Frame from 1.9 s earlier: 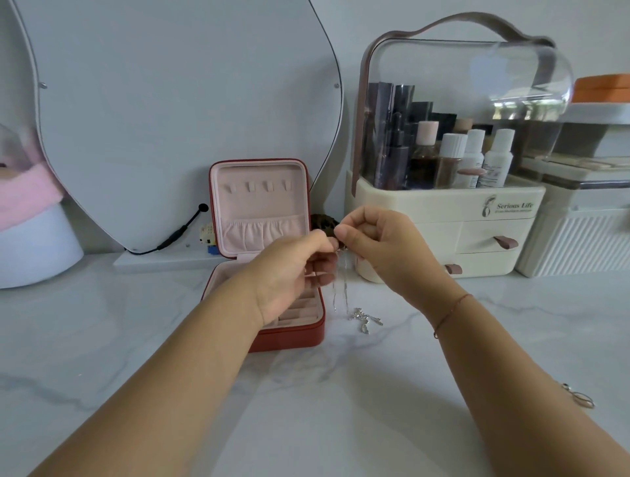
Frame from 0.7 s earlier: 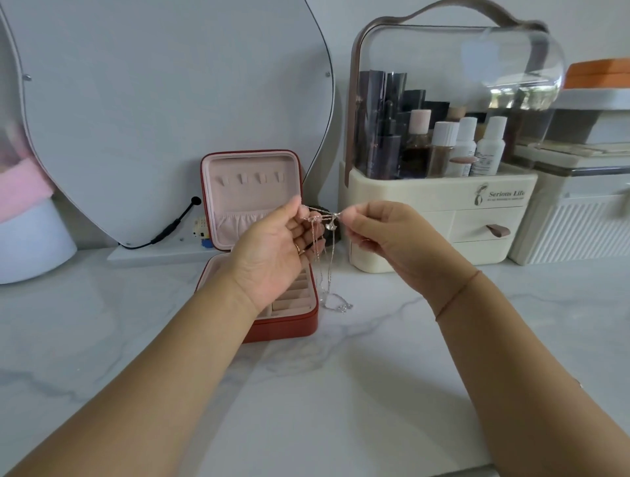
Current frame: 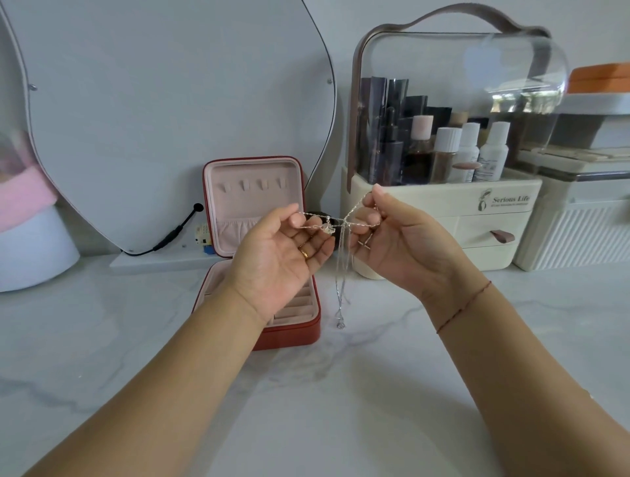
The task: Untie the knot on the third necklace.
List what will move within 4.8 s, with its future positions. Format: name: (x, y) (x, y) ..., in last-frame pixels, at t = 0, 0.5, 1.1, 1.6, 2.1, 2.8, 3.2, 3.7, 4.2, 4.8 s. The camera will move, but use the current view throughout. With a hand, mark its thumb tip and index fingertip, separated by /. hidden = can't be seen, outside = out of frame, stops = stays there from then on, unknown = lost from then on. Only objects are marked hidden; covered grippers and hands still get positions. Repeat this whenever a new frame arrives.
silver necklace with rose-gold bead pendant: (342, 226) (340, 261) (359, 256) (360, 244) (354, 213) (350, 224) (356, 220) (352, 219) (342, 246) (322, 279)
thin silver necklace with small silver charm: (341, 273) (336, 297) (363, 300) (348, 293) (339, 249) (330, 244) (330, 252) (320, 245) (332, 262) (322, 289)
left hand: (300, 205)/(294, 225) (327, 210)/(350, 228) (372, 275)/(360, 269) (357, 254)/(351, 256) (322, 223)/(328, 230) (324, 247)/(319, 240) (323, 232)/(324, 234) (314, 226)/(319, 233) (323, 235)/(328, 239) (319, 214)/(323, 226)
right hand: (370, 186)/(370, 201) (355, 198)/(356, 218) (373, 187)/(361, 205) (385, 178)/(388, 191) (411, 178)/(418, 191) (399, 181)/(386, 165) (410, 178)/(395, 171) (389, 182)/(402, 131) (399, 173)/(395, 150) (321, 250)/(308, 254)

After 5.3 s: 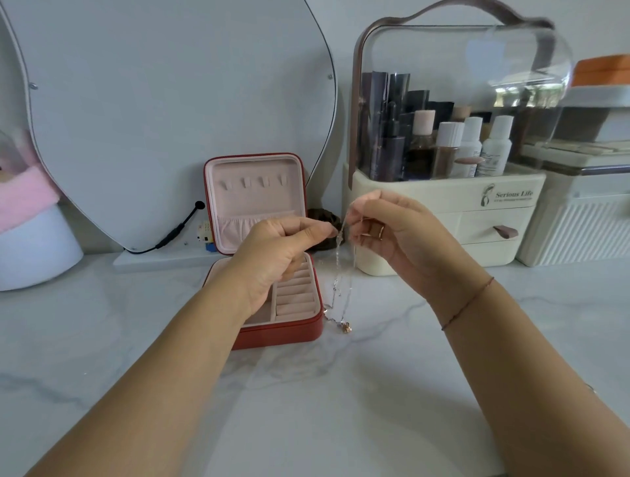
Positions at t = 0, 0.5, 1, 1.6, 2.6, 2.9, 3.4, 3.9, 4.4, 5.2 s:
silver necklace with rose-gold bead pendant: (343, 275) (353, 264) (329, 295) (326, 287) (330, 279) (329, 279) (335, 277) (334, 279) (339, 280) (354, 273)
thin silver necklace with small silver charm: (334, 290) (316, 237) (312, 265) (309, 253) (328, 292) (326, 292) (326, 294) (324, 294) (329, 290) (344, 298)
left hand: (327, 227)/(334, 233) (290, 226)/(293, 232) (289, 184)/(305, 191) (262, 168)/(279, 176) (324, 223)/(333, 229) (333, 243)/(340, 229) (329, 241)/(336, 243) (327, 233)/(332, 244) (325, 233)/(334, 244) (287, 232)/(312, 248)
right hand: (352, 207)/(351, 213) (404, 175)/(411, 182) (338, 258)/(336, 263) (320, 276)/(320, 277) (326, 230)/(328, 242) (342, 219)/(338, 232) (353, 215)/(347, 226) (324, 241)/(327, 243) (340, 226)/(338, 245) (368, 202)/(382, 220)

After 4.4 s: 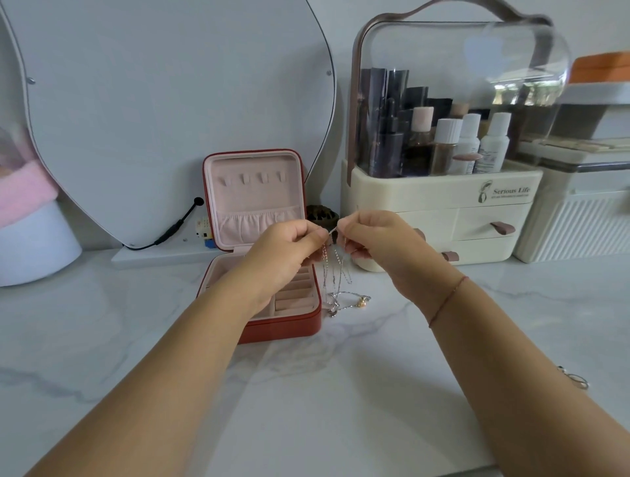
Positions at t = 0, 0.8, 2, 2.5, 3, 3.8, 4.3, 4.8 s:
silver necklace with rose-gold bead pendant: (338, 275) (353, 268) (327, 239) (345, 245) (355, 256) (316, 227) (320, 256) (361, 268)
thin silver necklace with small silver charm: (328, 285) (343, 293) (291, 229) (318, 251) (342, 267) (268, 186) (252, 264) (346, 300)
left hand: (324, 229)/(333, 240) (287, 228)/(311, 243) (197, 153)/(200, 154) (307, 178)/(312, 168) (399, 190)/(379, 198) (193, 97)/(242, 143) (187, 175)/(231, 220) (353, 260)/(357, 264)
right hand: (339, 222)/(337, 241) (367, 198)/(381, 216) (394, 175)/(386, 178) (358, 189)/(362, 205) (363, 190)/(350, 198) (335, 230)/(334, 246) (341, 233)/(336, 243) (376, 190)/(371, 189)

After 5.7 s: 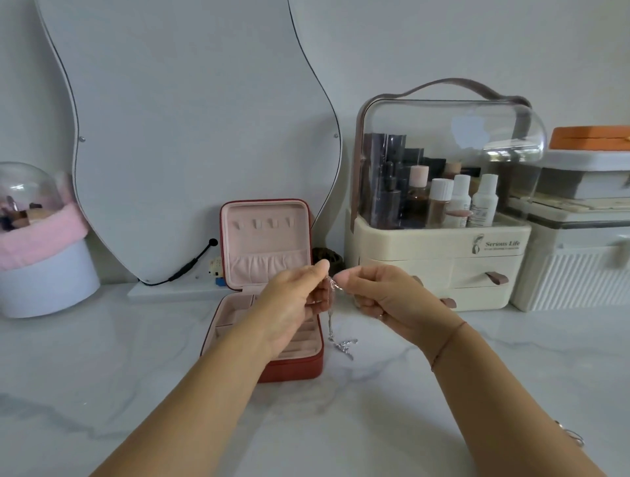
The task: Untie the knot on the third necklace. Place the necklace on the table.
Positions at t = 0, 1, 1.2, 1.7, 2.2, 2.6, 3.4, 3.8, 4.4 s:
silver necklace with rose-gold bead pendant: (333, 317) (347, 324) (358, 320) (376, 328) (366, 330) (336, 320) (473, 404) (498, 424) (488, 414)
thin silver necklace with small silver charm: (335, 332) (318, 307) (308, 293) (273, 261) (288, 300) (297, 320) hidden hidden (298, 323)
left hand: (329, 262)/(333, 279) (313, 255)/(322, 265) (300, 244)/(304, 259) (237, 223)/(244, 237) (290, 250)/(293, 269) (323, 263)/(330, 262) (370, 276)/(366, 288) (378, 294)/(379, 300) (379, 293)/(380, 300)
right hand: (337, 279)/(334, 286) (352, 261)/(342, 271) (363, 251)/(347, 247) (378, 243)/(362, 238) (360, 258)/(348, 269) (348, 273)/(329, 281) (506, 434)/(506, 434) outside (493, 465)/(514, 474)

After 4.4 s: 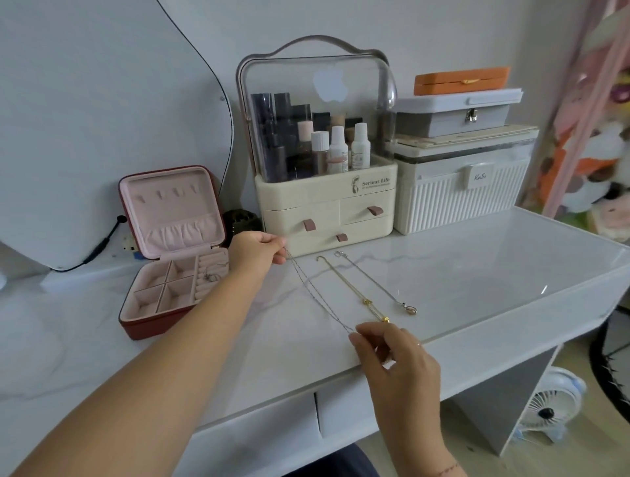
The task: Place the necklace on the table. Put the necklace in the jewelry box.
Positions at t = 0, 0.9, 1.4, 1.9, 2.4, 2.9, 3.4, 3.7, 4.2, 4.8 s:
silver necklace with rose-gold bead pendant: (320, 297) (333, 324) (291, 311) stops
thin silver necklace with small silver charm: (213, 275) (213, 275) (213, 275) (213, 275) (210, 274) (195, 257) (177, 233) (176, 244) (183, 213) (157, 245)
left hand: (283, 239)/(284, 245) (313, 276)/(306, 276) (291, 260)/(294, 256) (207, 252)/(216, 255) (205, 247)/(216, 254) (195, 227)/(209, 229) (179, 177)/(191, 178) (176, 181)/(192, 180) (146, 159)/(167, 175) (112, 156)/(114, 177)
right hand: (352, 338)/(355, 336) (349, 375)/(350, 339) (309, 343)/(310, 309) (214, 262)/(225, 267) (226, 257)/(231, 267) (210, 210)/(210, 230) (196, 145)/(208, 173) (172, 119)/(202, 148) (160, 113)/(175, 150) (126, 153)/(128, 161)

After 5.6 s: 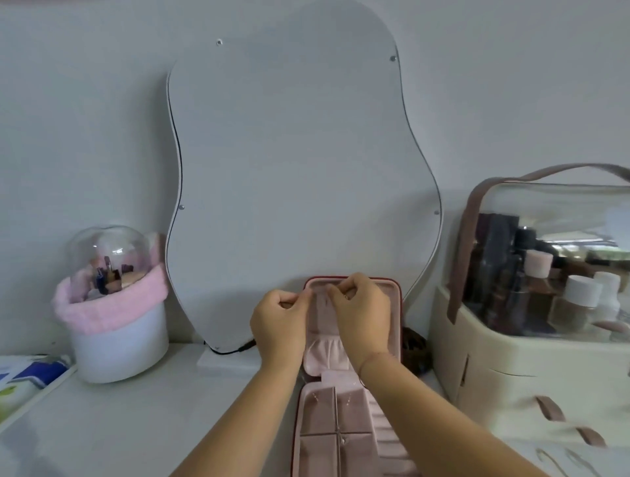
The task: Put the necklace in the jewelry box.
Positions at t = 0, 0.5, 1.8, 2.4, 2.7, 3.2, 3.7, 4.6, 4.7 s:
silver necklace with rose-gold bead pendant: hidden hidden hidden outside outside outside hidden (332, 353) (330, 348)
thin silver necklace with small silver charm: (330, 354) (330, 385) (322, 323) (321, 330) (321, 330) (321, 330) (321, 330) hidden hidden
left hand: (306, 286)/(301, 300) (319, 313)/(325, 324) (326, 328)/(321, 354) (309, 326)/(319, 351) (309, 344)/(326, 375) (394, 376)/(412, 392) (473, 337)/(479, 352) (323, 290)/(327, 294) (320, 285)/(322, 293)
right hand: (331, 285)/(336, 291) (324, 320)/(314, 343) (340, 298)/(329, 301) (504, 472)/outside (509, 475)/outside (524, 426)/(528, 453) (479, 309)/(472, 339) (348, 288)/(355, 295) (348, 289)/(356, 295)

